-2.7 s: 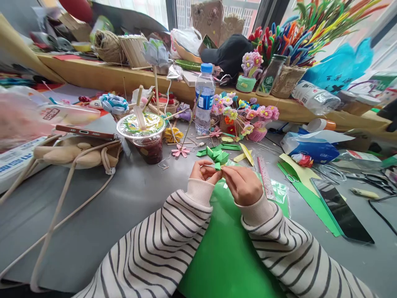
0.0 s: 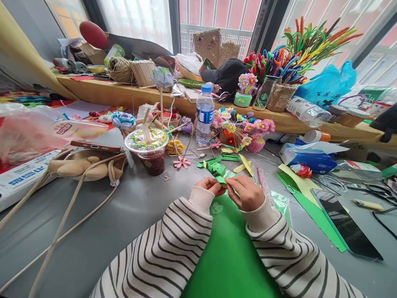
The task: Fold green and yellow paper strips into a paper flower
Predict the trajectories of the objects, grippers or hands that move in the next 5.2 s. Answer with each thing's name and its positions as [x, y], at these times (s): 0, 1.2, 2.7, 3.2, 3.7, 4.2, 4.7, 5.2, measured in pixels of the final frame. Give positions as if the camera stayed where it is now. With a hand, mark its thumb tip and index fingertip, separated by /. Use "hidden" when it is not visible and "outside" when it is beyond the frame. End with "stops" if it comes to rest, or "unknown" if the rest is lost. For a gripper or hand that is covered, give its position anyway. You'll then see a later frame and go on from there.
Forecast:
green and yellow folded paper flower: [217, 172] [227, 190] [232, 190] [232, 187] [229, 210] [227, 210] [226, 211] [229, 208]
left hand: [227, 182]/[219, 184] [229, 184]/[230, 181] [239, 209]/[234, 181] [239, 199]/[225, 170] [226, 179]/[228, 182] [231, 186]/[226, 188] [232, 188]/[226, 190] [228, 182]/[227, 189]
right hand: [229, 184]/[225, 181] [238, 179]/[234, 182] [238, 178]/[246, 181] [239, 176]/[247, 179] [233, 192]/[238, 191] [229, 193]/[234, 192] [228, 195]/[236, 196] [229, 192]/[235, 192]

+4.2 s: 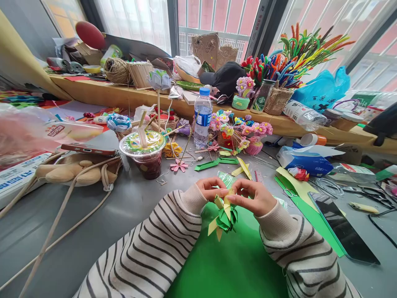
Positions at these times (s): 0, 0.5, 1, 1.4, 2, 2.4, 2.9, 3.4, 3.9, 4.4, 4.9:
green and yellow folded paper flower: [225, 216] [224, 217] [227, 213] [226, 202] [227, 201] [229, 199] [228, 190] [228, 189] [226, 190] [228, 189] [225, 189]
left hand: [230, 191]/[224, 192] [230, 193]/[225, 194] [226, 186]/[225, 194] [232, 202]/[230, 187] [234, 199]/[231, 187] [236, 198]/[231, 185] [237, 201]/[233, 179] [235, 200]/[231, 180] [233, 196]/[230, 178] [234, 199]/[232, 181] [235, 198]/[232, 176]
right hand: [227, 198]/[232, 197] [227, 200]/[234, 201] [228, 196]/[234, 197] [232, 188]/[240, 190] [232, 188]/[236, 188] [232, 185]/[240, 187] [231, 178]/[238, 181] [234, 177]/[235, 180] [233, 177]/[233, 179] [235, 180]/[234, 181] [235, 182]/[236, 179]

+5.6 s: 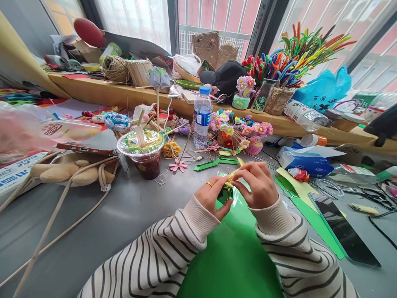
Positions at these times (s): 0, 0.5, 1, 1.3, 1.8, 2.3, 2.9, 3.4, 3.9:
green and yellow folded paper flower: [226, 190] [226, 190] [227, 192] [231, 195] [225, 192] [224, 185] [221, 185] [221, 185] [226, 164]
left hand: [230, 199]/[230, 177] [229, 197]/[229, 177] [235, 204]/[231, 184] [234, 210]/[235, 187] [219, 183]/[228, 182] [220, 194]/[222, 171] [214, 190]/[220, 175] [210, 187]/[219, 175] [200, 168]/[215, 169]
right hand: [233, 179]/[234, 179] [233, 181]/[233, 178] [236, 186]/[239, 180] [238, 186]/[241, 182] [244, 181]/[240, 179] [245, 177]/[243, 180] [245, 183]/[242, 182] [240, 187]/[239, 183] [244, 174]/[243, 175]

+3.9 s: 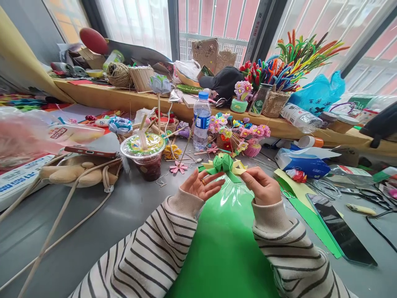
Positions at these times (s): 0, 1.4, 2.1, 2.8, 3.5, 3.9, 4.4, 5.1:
green and yellow folded paper flower: [224, 165] [211, 165] [219, 172] [215, 172] stops
left hand: [199, 169]/[214, 170] [214, 176]/[211, 175] [220, 183]/[217, 181] [217, 183]/[215, 181] [217, 184]/[213, 185] stops
right hand: [242, 174]/[241, 176] [224, 185]/[220, 182] [227, 188]/[221, 180] [225, 190]/[217, 181] [223, 189]/[219, 180] [222, 189]/[217, 181] stops

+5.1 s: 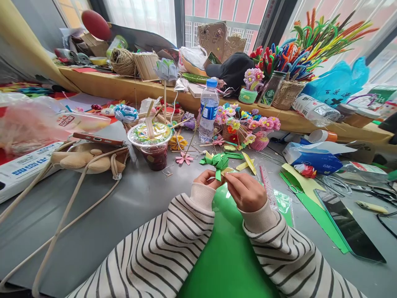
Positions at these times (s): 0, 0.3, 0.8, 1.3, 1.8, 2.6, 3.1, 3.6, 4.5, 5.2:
left hand: [226, 177]/[220, 177] [227, 176]/[220, 178] [229, 177]/[222, 180] [227, 176]/[219, 178] [225, 174]/[220, 173] [226, 175]/[223, 172] [227, 175]/[227, 171] [226, 174]/[224, 170] [227, 176]/[226, 172] [231, 180]/[220, 176]
right hand: [228, 181]/[224, 175] [230, 180]/[226, 175] [233, 177]/[229, 177] [233, 177]/[228, 173] [231, 176]/[228, 173] [232, 176]/[229, 172] [234, 175]/[232, 173] [234, 176]/[231, 171] [232, 179]/[226, 174] [230, 178]/[226, 176]

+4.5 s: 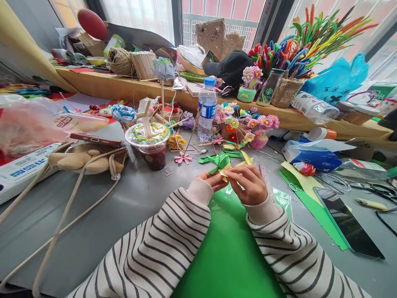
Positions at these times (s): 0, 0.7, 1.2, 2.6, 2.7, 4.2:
left hand: [225, 175]/[224, 171] [229, 179]/[218, 175] [232, 179]/[221, 177] [231, 177]/[224, 176] [233, 179]/[225, 179] [230, 178]/[220, 159]

